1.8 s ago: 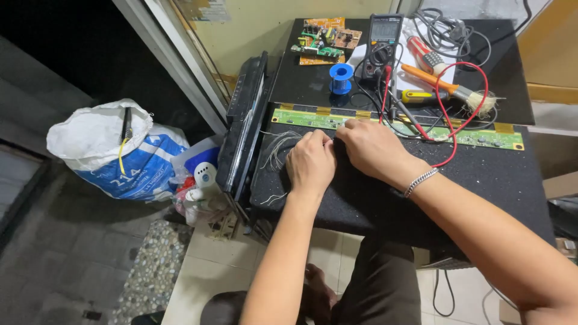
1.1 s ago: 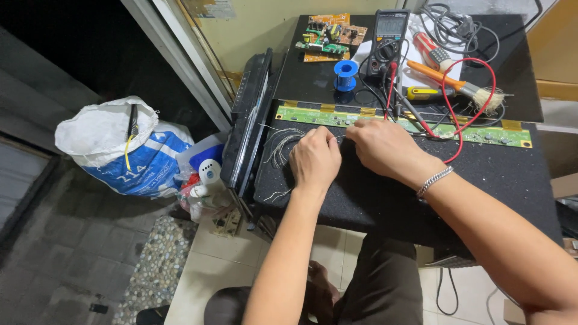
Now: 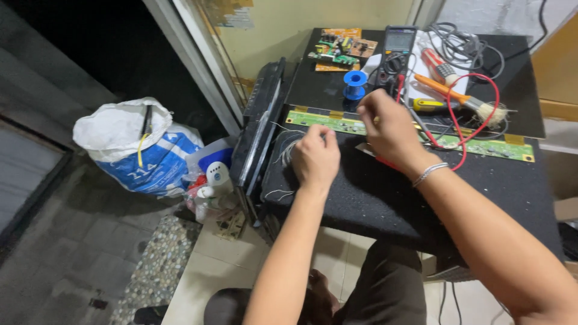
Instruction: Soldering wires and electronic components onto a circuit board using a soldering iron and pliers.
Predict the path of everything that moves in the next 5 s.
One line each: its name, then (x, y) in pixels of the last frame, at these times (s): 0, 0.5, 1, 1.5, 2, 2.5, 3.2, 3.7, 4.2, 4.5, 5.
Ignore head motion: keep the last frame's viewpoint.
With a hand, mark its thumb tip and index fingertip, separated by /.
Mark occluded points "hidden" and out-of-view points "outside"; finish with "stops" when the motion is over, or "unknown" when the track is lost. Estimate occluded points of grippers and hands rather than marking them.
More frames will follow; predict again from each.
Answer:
red utility knife: (384, 160) (384, 160) (384, 160) (501, 111) (531, 103) (511, 77) (527, 98) stops
left hand: (329, 133)/(328, 135) (326, 136)/(329, 138) (335, 131)/(334, 132) (331, 134)/(331, 134) (331, 135)/(331, 136) (339, 134)/(339, 136) (338, 135)/(339, 134) (342, 136)/(345, 140) stops
right hand: (361, 110)/(362, 106) (261, 100)/(222, 72) (359, 136)/(362, 129) (433, 72)/(429, 67) (529, 77)/(539, 70) (510, 87)/(502, 64) (347, 129)/(352, 129) (350, 130)/(355, 131) (371, 121)/(371, 124) (361, 128)/(364, 127) (361, 126)/(361, 125)

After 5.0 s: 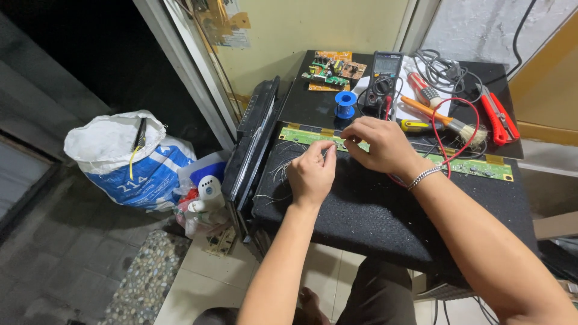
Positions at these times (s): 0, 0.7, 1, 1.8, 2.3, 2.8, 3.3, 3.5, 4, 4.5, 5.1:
left hand: (331, 148)/(333, 148) (332, 150)/(334, 151) (334, 154)/(336, 154) (331, 146)/(333, 146) (332, 148)/(334, 147) (333, 148)/(334, 149) (333, 150)/(334, 152) (336, 149)/(338, 152) (323, 142)/(325, 140) (332, 145)/(334, 143) (334, 144)/(332, 147)
right hand: (346, 140)/(346, 139) (341, 144)/(345, 145) (341, 145)/(347, 146) (351, 137)/(353, 135) (341, 143)/(342, 141) (340, 144)/(344, 143) (339, 145)/(345, 145) (339, 143)/(345, 144) (347, 157)/(356, 166) (341, 139)/(338, 140) (345, 138)/(343, 140)

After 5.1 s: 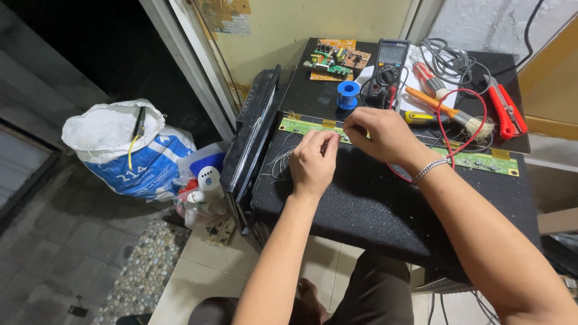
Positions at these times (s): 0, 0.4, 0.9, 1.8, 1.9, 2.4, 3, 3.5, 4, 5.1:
bundle of thin gray wires: (281, 162) (276, 163) (271, 165) (271, 164) (271, 164) (269, 162) (274, 164) (284, 164) (294, 164) (287, 161)
blue solder spool: (348, 95) (348, 95) (341, 91) (352, 103) (351, 103) (345, 105) stops
left hand: (337, 136)/(335, 138) (321, 129)/(321, 133) (310, 125)/(309, 129) (310, 125)/(310, 129) (310, 126)/(310, 130) (310, 125)/(311, 129) (315, 125)/(314, 129) (320, 124)/(318, 127) (342, 127)/(341, 129) (334, 130)/(334, 129)
right hand: (349, 130)/(347, 132) (365, 110)/(364, 107) (348, 99)/(339, 97) (349, 112)/(353, 78) (346, 115)/(349, 96) (338, 125)/(357, 97) outside (512, 200)/(492, 209) (477, 168)/(471, 166) outside

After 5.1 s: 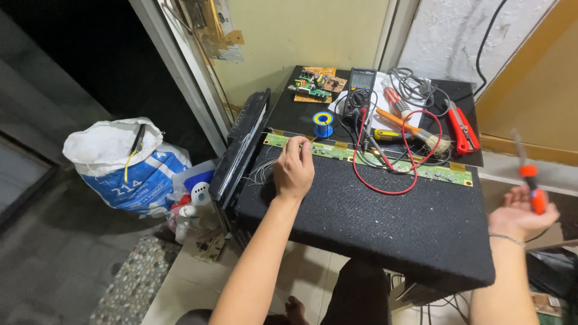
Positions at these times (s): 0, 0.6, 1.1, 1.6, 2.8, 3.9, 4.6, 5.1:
bundle of thin gray wires: (264, 172) (270, 172) (274, 174) stops
orange soldering iron: (530, 177) (459, 83) (399, 128) (396, 131) stops
left hand: (305, 145)/(306, 144) (318, 133)/(318, 140) (322, 138)/(321, 143) (325, 141)/(323, 147) stops
right hand: (552, 206)/(537, 193) (469, 77)/(465, 86) (409, 119)/(408, 125) (403, 122)/(402, 129) stops

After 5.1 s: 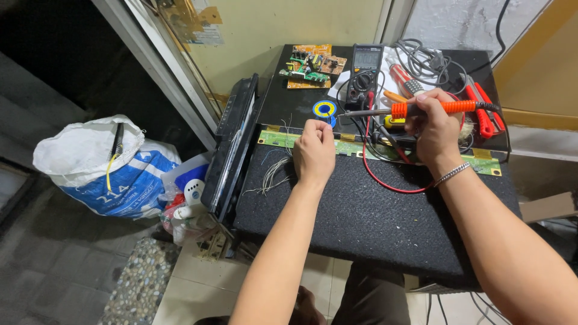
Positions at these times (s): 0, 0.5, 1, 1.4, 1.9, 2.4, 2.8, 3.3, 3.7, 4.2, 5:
bundle of thin gray wires: (274, 171) (274, 170) (274, 170) (274, 170) (273, 169) (259, 171) (265, 171) (278, 172) (280, 170) (282, 167) (313, 175)
orange soldering iron: (410, 110) (407, 111) (406, 111) (406, 111) (408, 109) (434, 95) outside (573, 99) (573, 96) (569, 93) (564, 85)
red multimeter test lead: (402, 159) (402, 159) (402, 159) (402, 159) (402, 159) (402, 159) (402, 159) (402, 159) (402, 159) (402, 159) (410, 149)
left hand: (326, 129)/(325, 132) (326, 129)/(325, 132) (326, 128)/(326, 132) (326, 128)/(326, 131) (325, 128)/(324, 132) (311, 124)/(312, 130) (316, 125)/(315, 127) (338, 134)/(334, 135) (345, 139)/(342, 141) (352, 142)/(349, 143) (404, 182)/(395, 177)
right hand: (419, 98)/(411, 102) (415, 98)/(408, 104) (415, 100)/(408, 106) (414, 99)/(407, 104) (416, 97)/(409, 102) (452, 82)/(446, 92) outside outside outside/(577, 90) outside/(574, 86) (570, 75)/(569, 74)

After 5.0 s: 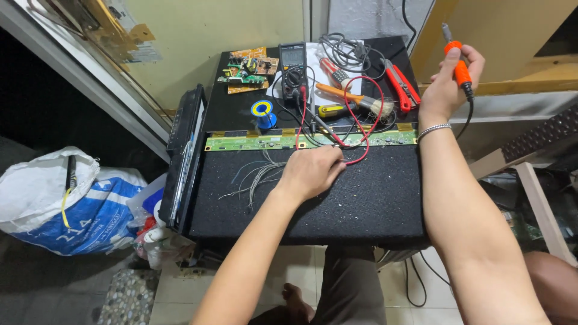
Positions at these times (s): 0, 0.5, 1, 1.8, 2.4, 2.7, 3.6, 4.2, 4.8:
bundle of thin gray wires: (260, 174) (257, 170) (249, 166) (253, 165) (260, 165) (268, 167) stops
orange soldering iron: (457, 59) (455, 59) (454, 58) (450, 51) (422, 75) (407, 84) (396, 88) stops
red multimeter test lead: (350, 135) (347, 110) (344, 104) stops
left hand: (343, 165)/(335, 163) (335, 139)/(326, 132) (326, 131)/(318, 132) (331, 136)/(325, 126) (335, 137)/(330, 137) stops
right hand: (459, 49)/(459, 48) (458, 50)/(457, 50) (456, 50)/(457, 49) (450, 44)/(453, 43) (430, 57)/(427, 72) (407, 69)/(413, 81) (391, 74)/(402, 83) (387, 77)/(393, 87) (387, 78)/(394, 87)

